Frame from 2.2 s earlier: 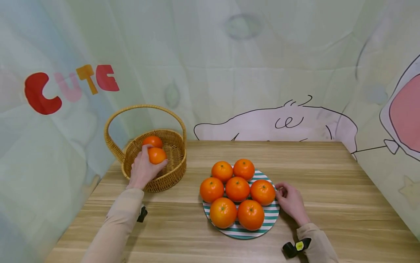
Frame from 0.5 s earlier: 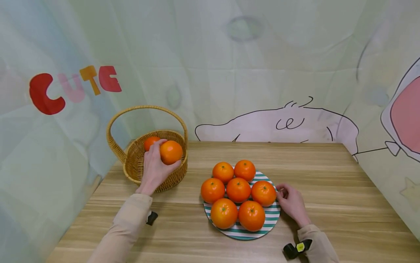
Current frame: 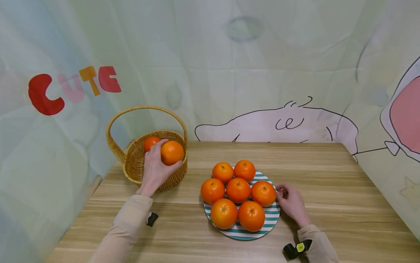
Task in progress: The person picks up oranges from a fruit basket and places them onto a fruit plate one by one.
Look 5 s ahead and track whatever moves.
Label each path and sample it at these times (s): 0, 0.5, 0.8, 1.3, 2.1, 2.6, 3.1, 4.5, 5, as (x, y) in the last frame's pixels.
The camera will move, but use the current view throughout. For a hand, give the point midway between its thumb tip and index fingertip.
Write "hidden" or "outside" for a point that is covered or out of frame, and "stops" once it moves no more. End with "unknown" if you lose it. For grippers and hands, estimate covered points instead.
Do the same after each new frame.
orange: (172, 153) (173, 152) (175, 152) (175, 152) (177, 153) (178, 153) (179, 154) (185, 155) (184, 156)
left hand: (168, 150) (169, 150) (171, 150) (172, 150) (173, 150) (175, 151) (176, 152) (181, 153) (181, 154)

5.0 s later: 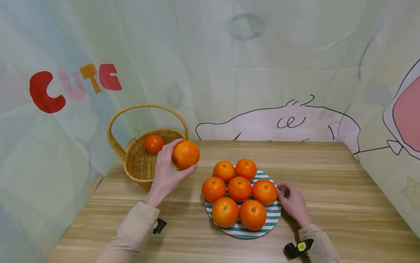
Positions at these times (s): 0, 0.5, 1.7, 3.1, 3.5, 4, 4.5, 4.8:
orange: (186, 154) (189, 156) (195, 160) (213, 173) (222, 171) (233, 167) stops
left hand: (182, 153) (186, 154) (193, 158) (210, 171) (218, 167) (230, 164) stops

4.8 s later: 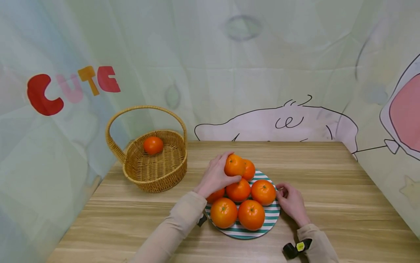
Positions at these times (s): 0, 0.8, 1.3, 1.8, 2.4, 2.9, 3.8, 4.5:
orange: (153, 145) (153, 145) (153, 145) (153, 145) (153, 145) (157, 144) (159, 155) (165, 146)
left hand: (230, 163) (231, 161) (231, 161) (192, 141) (151, 141) (153, 144) (156, 156) (162, 142)

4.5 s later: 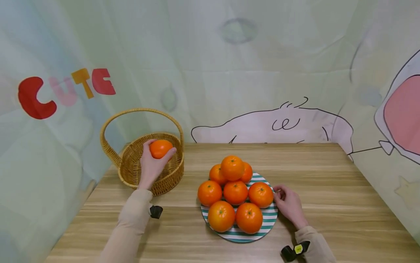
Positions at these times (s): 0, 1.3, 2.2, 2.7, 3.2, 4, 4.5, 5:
orange: (161, 150) (202, 172) (229, 187) (233, 192) stops
left hand: (159, 145) (200, 170) (227, 184) (230, 188) (231, 188) stops

